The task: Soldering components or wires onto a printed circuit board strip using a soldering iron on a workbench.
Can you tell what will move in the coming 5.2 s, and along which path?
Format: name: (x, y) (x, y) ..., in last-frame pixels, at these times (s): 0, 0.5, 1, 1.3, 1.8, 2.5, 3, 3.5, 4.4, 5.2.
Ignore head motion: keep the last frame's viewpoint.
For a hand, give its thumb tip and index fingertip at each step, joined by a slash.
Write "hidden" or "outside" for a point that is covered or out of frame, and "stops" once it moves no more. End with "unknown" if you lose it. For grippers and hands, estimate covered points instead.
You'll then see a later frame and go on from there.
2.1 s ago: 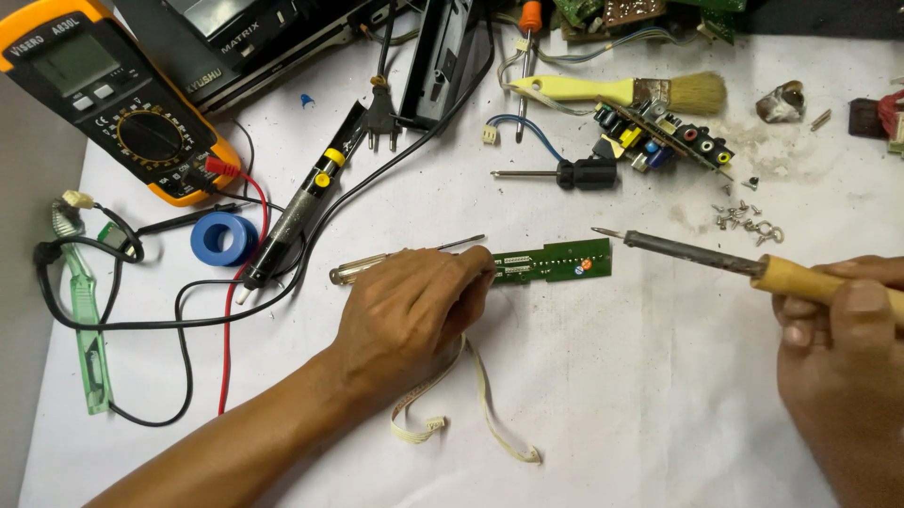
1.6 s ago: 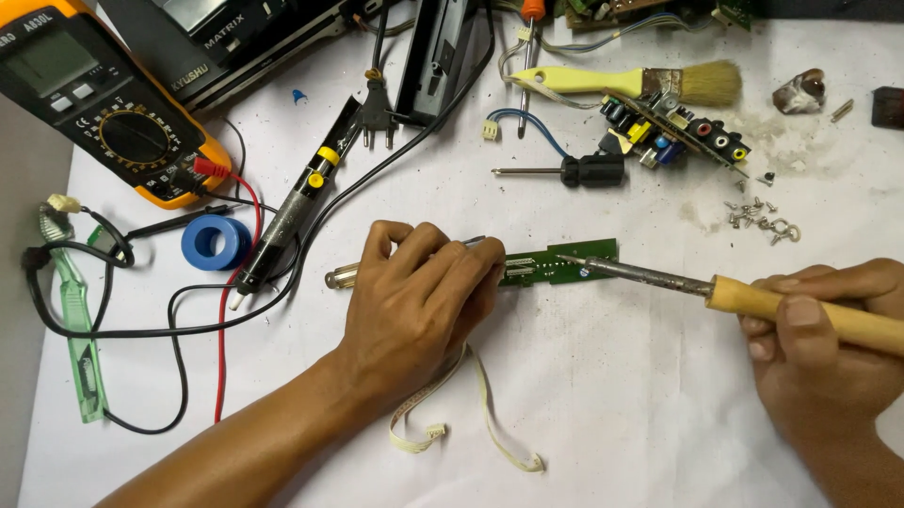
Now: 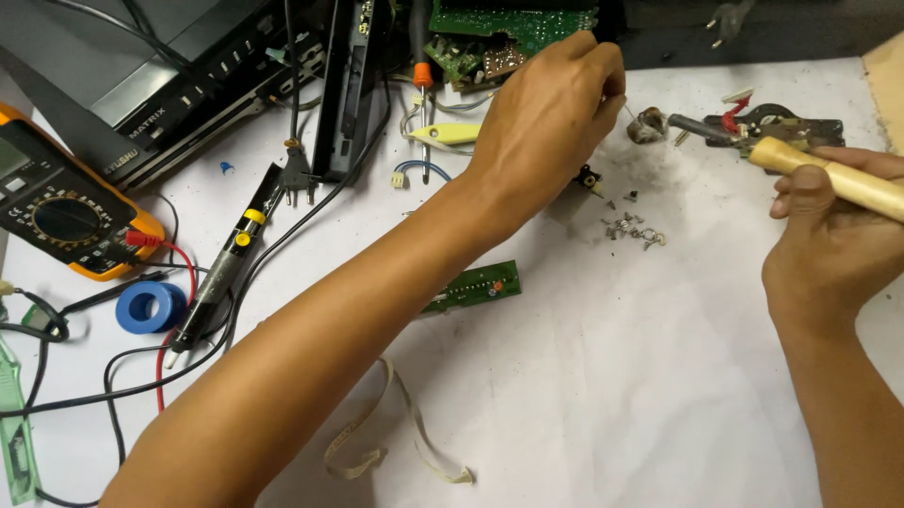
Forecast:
soldering iron with wooden handle: (766, 152) (766, 150) (759, 152) (774, 150) (777, 153) (772, 154) (737, 235) (634, 285) (634, 296) (613, 308)
thin piece of solder wire: (629, 110) (644, 104) hidden hidden hidden hidden (452, 239) (414, 283) (425, 285) (427, 288)
left hand: (597, 93)/(599, 102) (588, 88)/(608, 81) (585, 106)/(625, 90) (592, 112)/(627, 103) (590, 100)/(624, 96) (601, 95)/(616, 90) (435, 234)/(432, 240) (401, 280)/(394, 275) (414, 283)/(402, 280) (416, 282)/(406, 277)
right hand: (814, 151)/(826, 158) (805, 151)/(833, 153) (790, 156)/(825, 154) (814, 151)/(837, 153) (820, 153)/(841, 157) (813, 162)/(838, 159) (810, 240)/(784, 238) (692, 277)/(690, 280) (692, 287)/(685, 295) (665, 302)/(669, 301)

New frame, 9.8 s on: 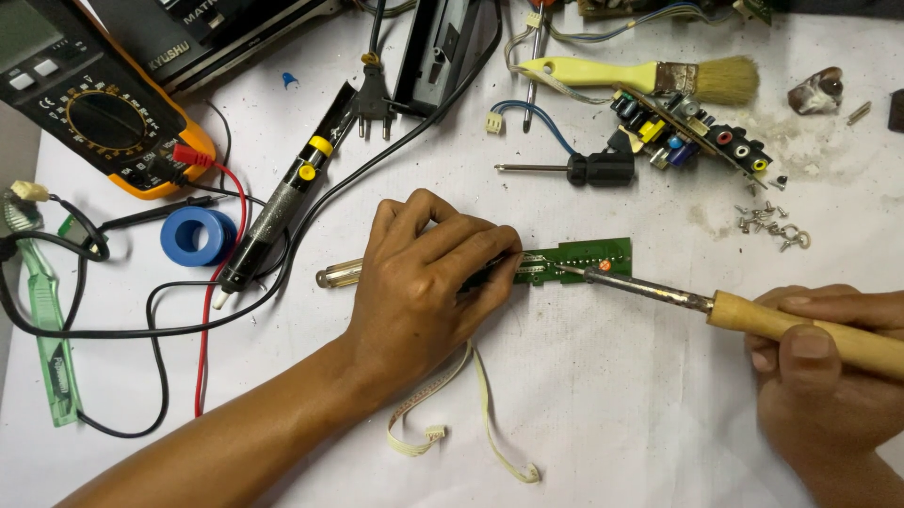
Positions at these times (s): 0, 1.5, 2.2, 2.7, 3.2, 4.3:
soldering iron with wooden handle: (723, 310) (751, 303) (738, 309) stops
right hand: (804, 322)/(800, 317) (835, 322)/(824, 316) (831, 315)/(813, 313) (821, 309)/(814, 318) (822, 313)/(814, 318) (821, 319)/(812, 317)

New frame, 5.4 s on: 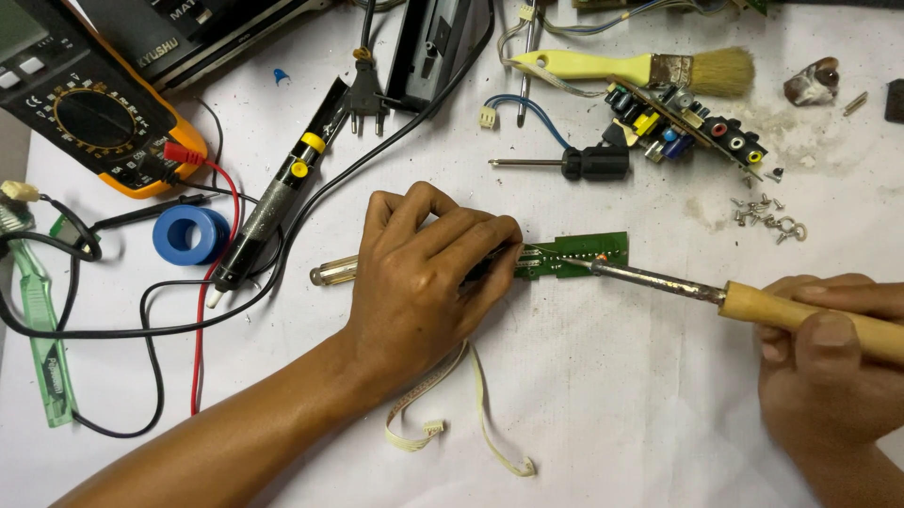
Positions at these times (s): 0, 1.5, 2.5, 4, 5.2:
soldering iron with wooden handle: (736, 301) (734, 297) (731, 297) (779, 275) (766, 290)
thin piece of solder wire: (534, 247) (533, 248) (533, 249) (378, 214) hidden
left hand: (523, 234)/(511, 233) (523, 234)/(511, 233) (523, 234)/(512, 233) (342, 224)/(342, 222) (386, 266)/(383, 259)
right hand: (826, 305)/(815, 309) (825, 305)/(809, 307) (818, 303)/(810, 307) (874, 291)/(852, 278) (861, 287)/(838, 316)

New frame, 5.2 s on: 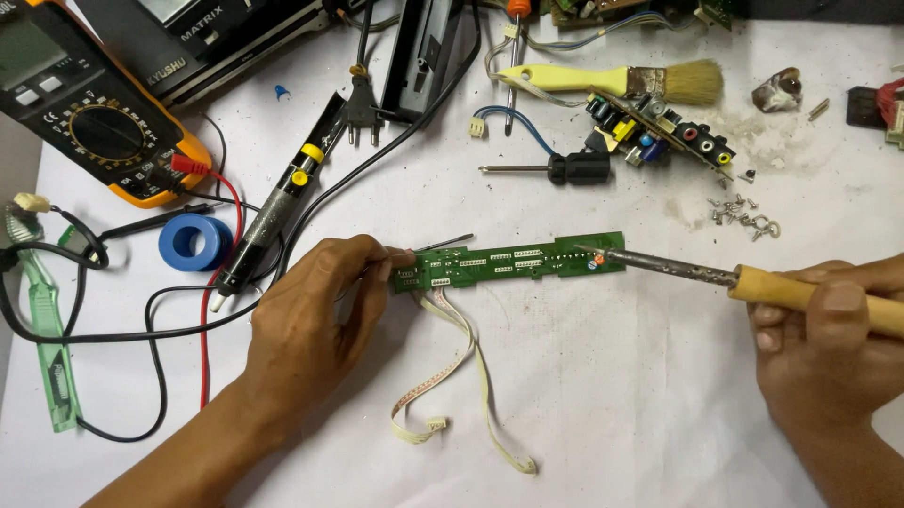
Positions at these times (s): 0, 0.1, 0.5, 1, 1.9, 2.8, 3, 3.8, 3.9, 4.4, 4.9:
soldering iron with wooden handle: (746, 284) (738, 286) (736, 287) (733, 289) (728, 294) (727, 293) (727, 294) stops
left hand: (384, 265)/(381, 257) (386, 267)/(383, 256) (392, 269)/(395, 258) stops
right hand: (832, 277)/(814, 306) (822, 273)/(802, 303) (824, 272)/(808, 302) (814, 276)/(807, 303) (808, 285)/(811, 308) (805, 284)/(811, 308) (807, 285)/(818, 308) (804, 287)/(808, 310) (807, 285)/(808, 309) (809, 289)/(812, 310) (812, 293)/(818, 316)

